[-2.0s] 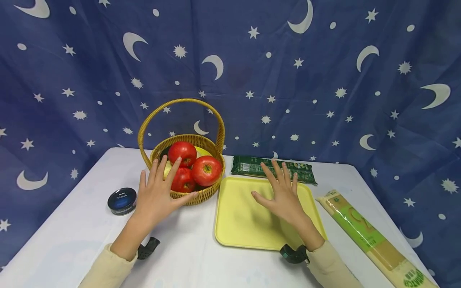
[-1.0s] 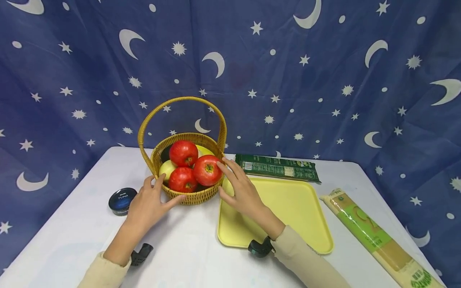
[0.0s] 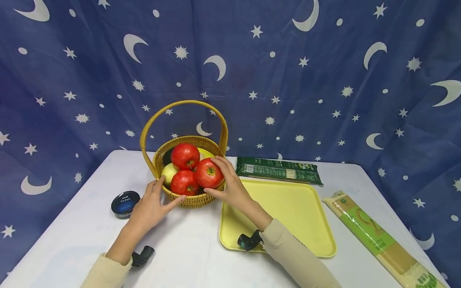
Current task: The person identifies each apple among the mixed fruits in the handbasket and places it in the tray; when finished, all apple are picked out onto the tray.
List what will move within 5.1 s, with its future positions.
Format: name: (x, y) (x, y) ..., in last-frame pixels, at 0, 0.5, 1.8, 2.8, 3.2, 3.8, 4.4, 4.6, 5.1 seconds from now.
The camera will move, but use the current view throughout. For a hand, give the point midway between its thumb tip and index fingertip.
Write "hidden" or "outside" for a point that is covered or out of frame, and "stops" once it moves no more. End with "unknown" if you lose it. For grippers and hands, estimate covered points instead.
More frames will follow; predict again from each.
red apple: (209, 174) (209, 174) (233, 177) (240, 184) stops
right hand: (206, 175) (207, 176) (230, 177) (237, 184) (236, 184) (240, 182) (238, 181) (234, 182) (219, 183)

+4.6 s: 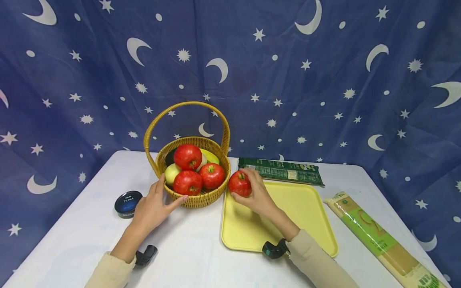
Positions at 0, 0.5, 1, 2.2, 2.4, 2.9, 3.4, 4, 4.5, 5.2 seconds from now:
red apple: (187, 184) (187, 184) (187, 184) (187, 184) (187, 184) (188, 184) (189, 185) (189, 184) (191, 183) (198, 180)
right hand: (235, 182) (221, 183) (202, 185) (186, 181) (186, 180) (184, 183) (185, 181) (184, 182) (186, 180) (194, 175)

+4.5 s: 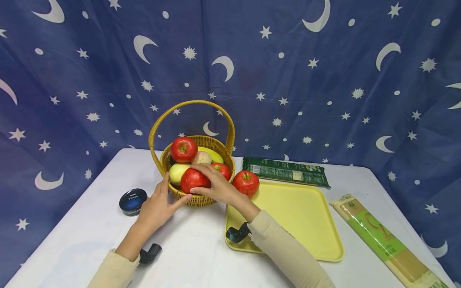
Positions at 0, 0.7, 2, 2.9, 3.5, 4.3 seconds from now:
red apple: (195, 182) (202, 179) (211, 176) (238, 175) (257, 179) (276, 188)
right hand: (190, 179) (199, 174) (212, 169) (240, 169) (260, 173) (278, 179)

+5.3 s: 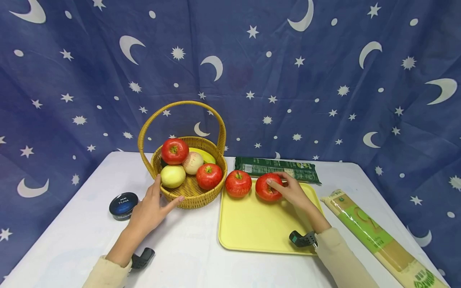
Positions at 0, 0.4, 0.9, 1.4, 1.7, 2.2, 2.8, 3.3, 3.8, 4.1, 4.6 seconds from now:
right hand: (269, 177) (268, 176) (264, 180) (262, 180) (263, 177) (256, 178) (234, 180) (217, 183) (207, 177) (204, 177) (201, 174)

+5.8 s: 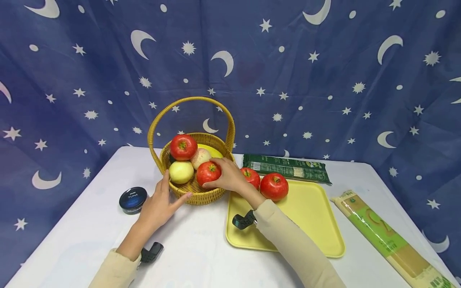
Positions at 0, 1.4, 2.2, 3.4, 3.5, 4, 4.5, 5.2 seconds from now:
red apple: (209, 174) (217, 170) (230, 174) (246, 197) (246, 200) (248, 209) (248, 210) (246, 213)
right hand: (205, 172) (214, 168) (227, 171) (243, 194) (244, 196) (244, 207) (242, 208) (247, 202)

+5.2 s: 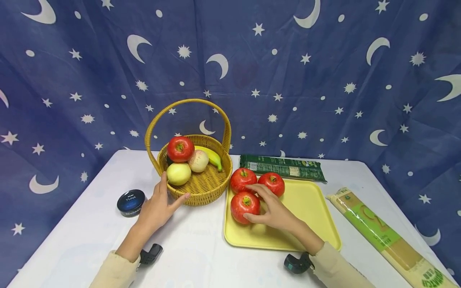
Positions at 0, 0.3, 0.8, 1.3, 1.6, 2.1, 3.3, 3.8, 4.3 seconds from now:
red apple: (181, 150) (181, 150) (181, 150) (181, 150) (181, 150) (181, 150) (172, 155) (174, 164) (174, 166)
right hand: (245, 201) (241, 196) (223, 185) (205, 167) (197, 158) (195, 151) (180, 148) (175, 160) (178, 161)

